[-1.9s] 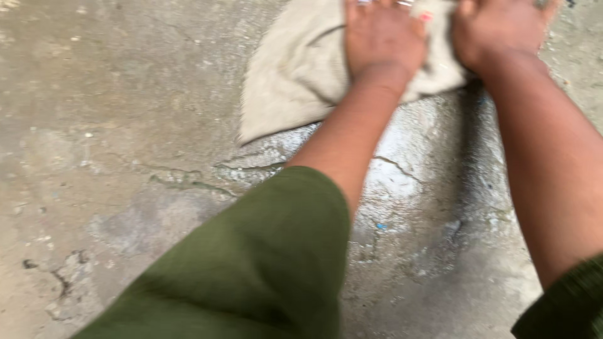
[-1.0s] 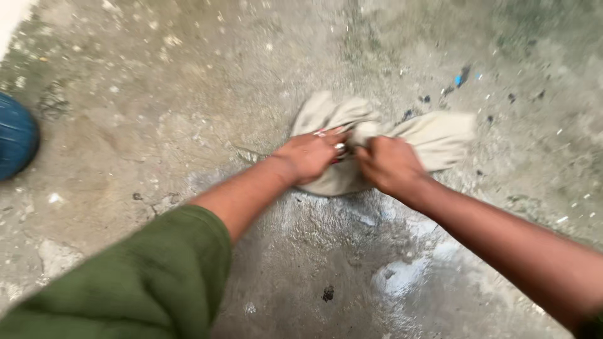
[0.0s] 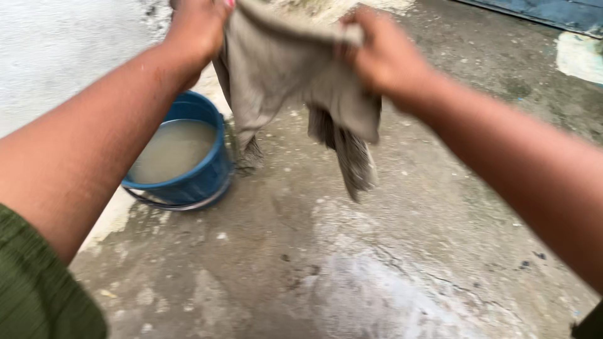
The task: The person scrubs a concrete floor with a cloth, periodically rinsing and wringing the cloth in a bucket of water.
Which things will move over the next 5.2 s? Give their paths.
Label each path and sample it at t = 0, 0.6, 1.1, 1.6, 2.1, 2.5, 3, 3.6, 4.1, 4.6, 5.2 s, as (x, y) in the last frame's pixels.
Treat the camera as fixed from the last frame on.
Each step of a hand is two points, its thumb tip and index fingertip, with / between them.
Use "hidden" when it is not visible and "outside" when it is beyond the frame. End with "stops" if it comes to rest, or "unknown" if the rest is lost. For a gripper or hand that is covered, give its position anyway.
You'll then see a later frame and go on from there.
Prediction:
beige cleaning cloth: (297, 75) (239, 99) (305, 147) (281, 144) (287, 115) (276, 130) (265, 121) (269, 128) (211, 143) (143, 185) (127, 216)
blue plastic bucket: (177, 153) (177, 153) (177, 153) (177, 153) (177, 153) (177, 153) (177, 153) (247, 117) (195, 141) (134, 187) (120, 217)
left hand: (235, 11)/(240, 18) (232, 55)/(231, 59) (287, 139)/(293, 130) (270, 142)/(269, 139) (275, 141)/(262, 110) (265, 143)/(272, 120) (258, 136)/(249, 99) (225, 127)/(216, 125) (167, 143)/(145, 144) (91, 190)/(64, 196) (116, 230)/(96, 213)
right hand: (340, 51)/(338, 31) (260, 34)/(260, 57) (296, 151)/(303, 134) (295, 163)/(288, 129) (287, 99)/(296, 91) (288, 143)/(283, 121) (290, 128)/(284, 113) (307, 118)/(296, 106) (247, 128)/(239, 119) (181, 159)/(179, 149) (138, 196)/(136, 192)

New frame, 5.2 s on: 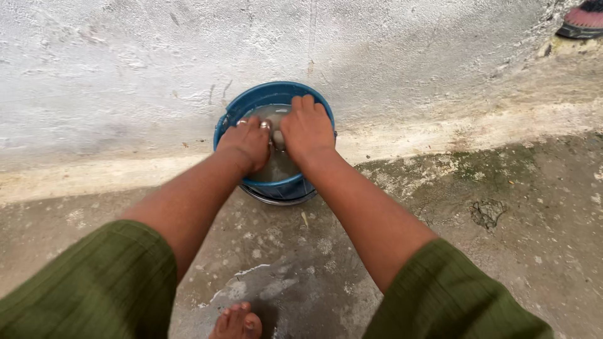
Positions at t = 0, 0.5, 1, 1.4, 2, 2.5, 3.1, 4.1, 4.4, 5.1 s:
beige cleaning cloth: (277, 138) (281, 140) (296, 112) (289, 59) (329, 46) (320, 55) (297, 73) (282, 101) (280, 86) (279, 86)
left hand: (265, 143)/(264, 122) (293, 158)/(281, 117) (300, 147)/(305, 87) (300, 112)/(290, 55) (295, 53)/(292, 36) (293, 38)/(310, 39) (236, 27)/(303, 48) (294, 56)/(312, 87) (275, 39)/(300, 73) (295, 57)/(308, 83)
right hand: (293, 130)/(295, 126) (293, 141)/(295, 124) (307, 105)/(296, 89) (300, 3)/outside outside (336, 61)/(309, 63) (331, 43)/(312, 46) (270, 88)/(274, 76) (275, 57)/(279, 59) (263, 66)/(270, 58)

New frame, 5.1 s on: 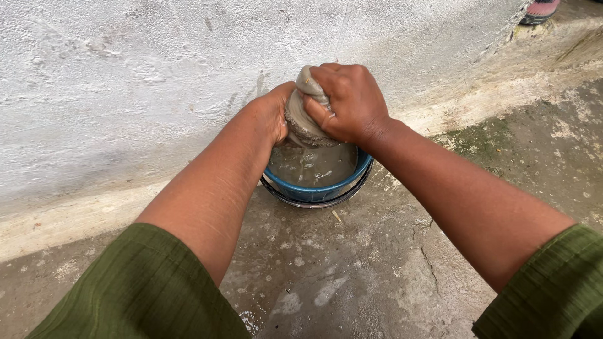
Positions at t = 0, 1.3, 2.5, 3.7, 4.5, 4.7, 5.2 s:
beige cleaning cloth: (307, 113) (461, 192) (412, 160) (404, 175) (403, 216) (417, 243) outside
left hand: (312, 82)/(324, 105) (485, 159)/(447, 164) (413, 166)/(406, 145) (403, 186)/(406, 166) (420, 257)/(425, 231) (449, 299)/(455, 268) outside
right hand: (306, 95)/(309, 86) (536, 173)/(531, 188) (416, 164)/(426, 148) (404, 188)/(419, 173) (425, 260)/(435, 242) (457, 305)/(469, 284) outside

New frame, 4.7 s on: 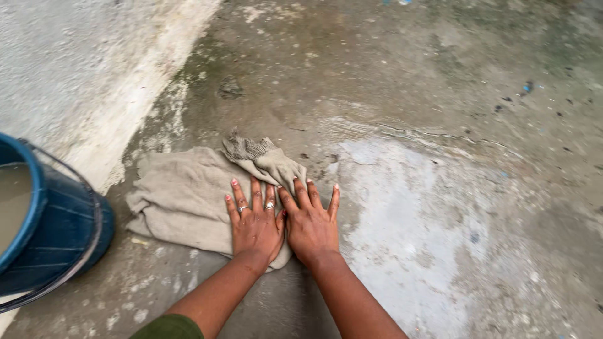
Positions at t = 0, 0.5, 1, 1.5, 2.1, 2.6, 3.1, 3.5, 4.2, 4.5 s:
beige cleaning cloth: (221, 196) (393, 218) (421, 234) (500, 238) (451, 235) (448, 155) (563, 233) (557, 284) (390, 277) (462, 291)
left hand: (282, 210)/(269, 181) (459, 262)/(467, 224) (413, 245)/(408, 235) (452, 202)/(433, 192) (452, 243)/(429, 207) (470, 150)/(445, 127) (592, 259)/(572, 216) (545, 290)/(530, 247) (383, 297)/(348, 259) (518, 331)/(496, 286)
right hand: (286, 213)/(282, 187) (500, 254)/(486, 231) (528, 216)/(522, 201) (580, 232)/(578, 215) (459, 247)/(475, 219) (477, 149)/(476, 129) (597, 255)/outside (542, 291)/(564, 270) (405, 307)/(413, 265) (521, 336)/(532, 306)

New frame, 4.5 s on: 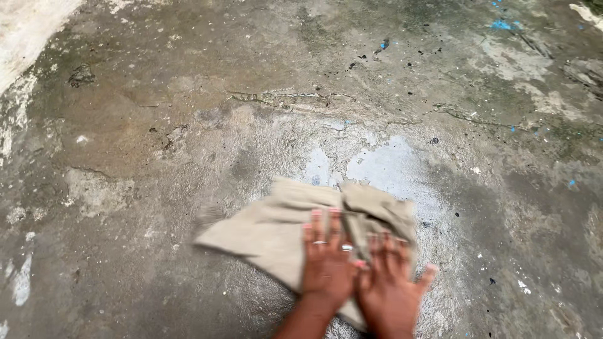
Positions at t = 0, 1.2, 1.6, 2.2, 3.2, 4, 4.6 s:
beige cleaning cloth: (320, 235) (362, 162) (338, 208) (317, 209) (334, 143) (288, 158) (292, 122)
left hand: (362, 263)/(349, 227) (312, 116)/(306, 118) (280, 204)/(279, 188) (314, 216)/(296, 187) (329, 158)/(320, 143) (275, 158)/(258, 138) (286, 129)/(277, 104)
right hand: (367, 268)/(378, 240) (382, 112)/(397, 106) (421, 214)/(419, 204) (325, 229)/(332, 198) (335, 160)/(343, 135) (291, 168)/(290, 141) (291, 135)/(297, 115)

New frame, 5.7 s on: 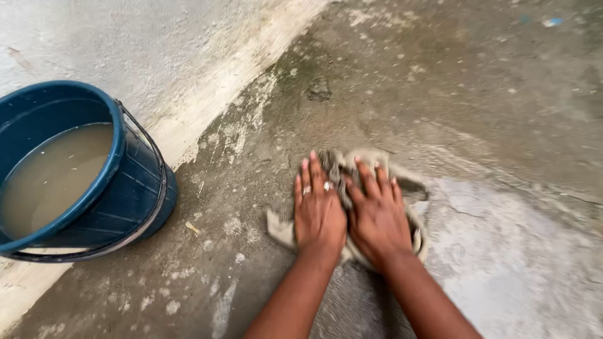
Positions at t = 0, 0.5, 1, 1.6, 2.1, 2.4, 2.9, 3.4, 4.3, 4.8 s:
beige cleaning cloth: (347, 198) (340, 168) (232, 288) (408, 327) outside (496, 305) (516, 196) outside outside outside
left hand: (334, 188)/(328, 169) (319, 165)/(321, 154) (192, 327)/(176, 290) outside/(429, 301) outside (510, 313)/(500, 262) (539, 202)/(522, 168) outside outside outside
right hand: (351, 202)/(347, 172) (332, 178)/(334, 148) outside/(204, 315) outside/(451, 337) outside (517, 316)/(524, 289) (543, 206)/(547, 186) outside outside outside

